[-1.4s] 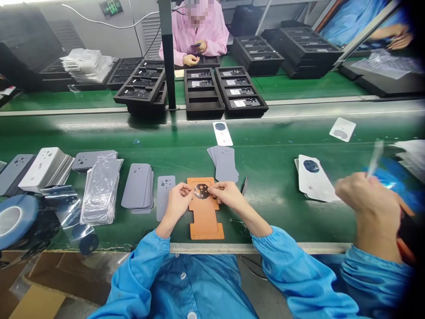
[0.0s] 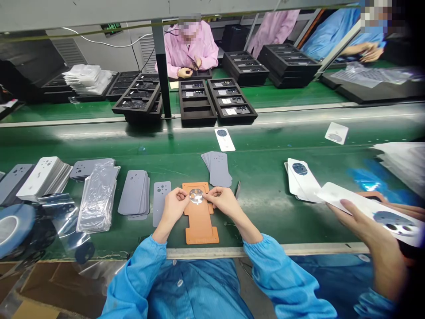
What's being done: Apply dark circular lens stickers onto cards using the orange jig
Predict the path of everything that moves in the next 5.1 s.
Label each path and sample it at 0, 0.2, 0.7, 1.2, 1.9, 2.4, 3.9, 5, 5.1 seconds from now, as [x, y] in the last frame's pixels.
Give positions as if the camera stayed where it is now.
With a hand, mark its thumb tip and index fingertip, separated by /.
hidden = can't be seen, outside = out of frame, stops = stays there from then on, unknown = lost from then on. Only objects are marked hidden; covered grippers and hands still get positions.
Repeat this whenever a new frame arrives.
dark circular lens sticker: [196, 196] [196, 196] [196, 197] [196, 197] hidden hidden hidden [184, 137] [187, 134]
grey and white phone-shaped card: [219, 168] [219, 168] [218, 169] [218, 170] [200, 209] [199, 210] [200, 210] [185, 145] [188, 142]
left hand: [188, 198]/[187, 198] [188, 198]/[187, 198] [184, 200]/[186, 197] [191, 196]/[189, 197] [201, 212]/[199, 205] [192, 229]/[194, 213] [185, 219]/[184, 208] [120, 249]/[117, 240] [99, 274]/[97, 265]
right hand: [202, 195]/[208, 198] [207, 192]/[212, 196] [218, 186]/[215, 176] [225, 188]/[214, 179] [206, 206]/[205, 182] [202, 205]/[196, 188] [201, 215]/[202, 200] [183, 150]/[186, 140] [184, 146]/[187, 138]

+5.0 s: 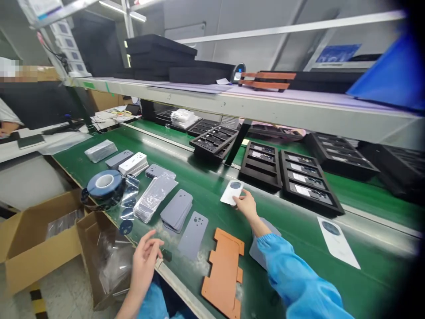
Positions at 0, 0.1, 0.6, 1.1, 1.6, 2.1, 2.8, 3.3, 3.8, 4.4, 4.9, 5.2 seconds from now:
dark circular lens sticker: [235, 185] [239, 184] [250, 189] [261, 194] stops
grey and white phone-shaped card: [232, 193] [236, 192] [243, 192] [260, 201] stops
clear strip of lens stickers: [129, 204] [129, 204] [129, 204] [127, 208] [130, 210] [128, 211] [127, 218] [131, 223] [133, 209] stops
dark circular lens sticker: hidden hidden hidden hidden hidden [120, 235] [116, 253] [140, 270] [224, 248] [228, 248] stops
left hand: [159, 241]/[155, 232] [139, 247]/[135, 239] [117, 237]/[112, 234] [121, 235]/[123, 234] [123, 236]/[125, 233] [116, 241]/[113, 240] [113, 253]/[116, 255] [135, 267]/[138, 271] [204, 248]/[199, 245] [220, 244]/[218, 242] stops
right hand: [234, 198]/[241, 191] [236, 195]/[242, 190] [220, 195]/[223, 192] [127, 229]/[127, 223] [129, 222]/[127, 219] [125, 233]/[122, 228] [134, 251]/[133, 240] [150, 259]/[147, 260] [232, 251]/[229, 248] [237, 252]/[234, 248] [237, 252]/[236, 250] [237, 252]/[239, 255]

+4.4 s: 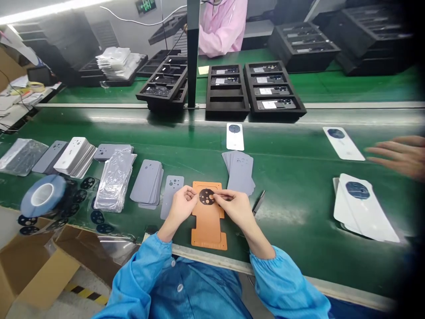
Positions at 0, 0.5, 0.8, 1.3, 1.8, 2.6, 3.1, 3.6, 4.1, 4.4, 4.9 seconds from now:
grey and white phone-shaped card: [172, 195] [172, 195] [172, 195] [172, 195] [173, 196] [174, 215] [177, 209] [207, 214] [209, 222] [210, 216] [207, 213]
left hand: [199, 197]/[196, 196] [200, 197]/[197, 196] [200, 197]/[197, 197] [199, 198]/[197, 197] [180, 210]/[177, 197] [179, 239]/[169, 220] [167, 226]/[173, 217] [204, 235]/[201, 223] [194, 226]/[200, 222] [208, 251]/[211, 231] [203, 245]/[212, 234]
right hand: [215, 196]/[212, 193] [215, 196]/[215, 195] [216, 196]/[218, 197] [216, 196]/[219, 197] [221, 199]/[219, 197] [219, 197]/[218, 199] [222, 204]/[219, 202] [218, 206]/[214, 186] [217, 209]/[209, 194] [216, 200]/[208, 189] [213, 199]/[208, 187]

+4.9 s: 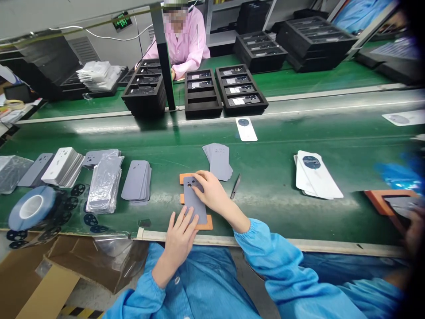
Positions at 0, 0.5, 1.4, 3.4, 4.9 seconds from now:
clear strip of lens stickers: [87, 214] [87, 214] [87, 214] [90, 223] [92, 221]
grey and white phone-shaped card: [195, 201] [195, 199] [195, 200] hidden [205, 134]
left hand: [193, 229]/[199, 216] [193, 227]/[199, 217] [193, 230]/[196, 213] [101, 237]/[100, 233] [103, 238]/[103, 233]
right hand: [196, 186]/[191, 176] [179, 209]/[185, 186] [193, 211]/[196, 192] unknown

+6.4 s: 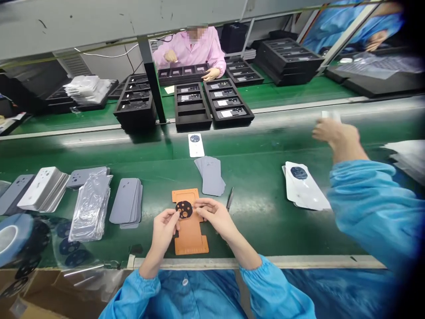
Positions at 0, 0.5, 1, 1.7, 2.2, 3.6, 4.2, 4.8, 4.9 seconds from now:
dark circular lens sticker: [184, 209] [179, 216] [179, 210] [184, 203] stops
left hand: [181, 212]/[180, 218] [178, 215]/[178, 220] [177, 211]/[178, 215] [175, 199]/[173, 199] [177, 203]/[175, 202] [177, 207]/[174, 203] [176, 206]/[175, 203] [173, 204]/[174, 202] [173, 201]/[173, 201]
right hand: [196, 210]/[195, 204] [184, 209]/[182, 209] [184, 210]/[181, 210] [188, 197]/[189, 197] [188, 197]/[189, 197] [190, 199]/[194, 198] [189, 202]/[194, 200] [212, 195]/[206, 184] [211, 194]/[205, 186]

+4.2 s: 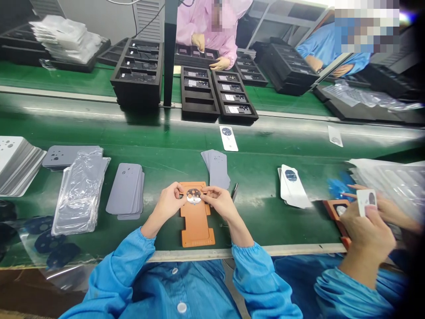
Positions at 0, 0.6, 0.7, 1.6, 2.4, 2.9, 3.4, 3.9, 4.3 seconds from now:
dark circular lens sticker: [194, 196] [194, 196] [194, 196] hidden hidden hidden hidden hidden [180, 199]
grey and white phone-shaped card: [218, 169] [217, 170] [217, 168] [195, 206] [199, 215] [199, 214] [197, 213] [197, 212] [181, 219]
left hand: [183, 199]/[182, 195] [181, 196]/[182, 194] [181, 193]/[181, 193] [194, 206]/[194, 199] [191, 216]/[191, 205] [196, 242]/[202, 221] [196, 241]/[200, 221] [195, 234]/[197, 222] [177, 217]/[172, 204]
right hand: [199, 195]/[202, 192] [220, 189]/[214, 178] [219, 188]/[212, 180] [209, 238]/[202, 226] [202, 209]/[197, 184] [199, 210]/[194, 191] [179, 219]/[186, 191] [198, 214]/[199, 200] [193, 224]/[190, 204]

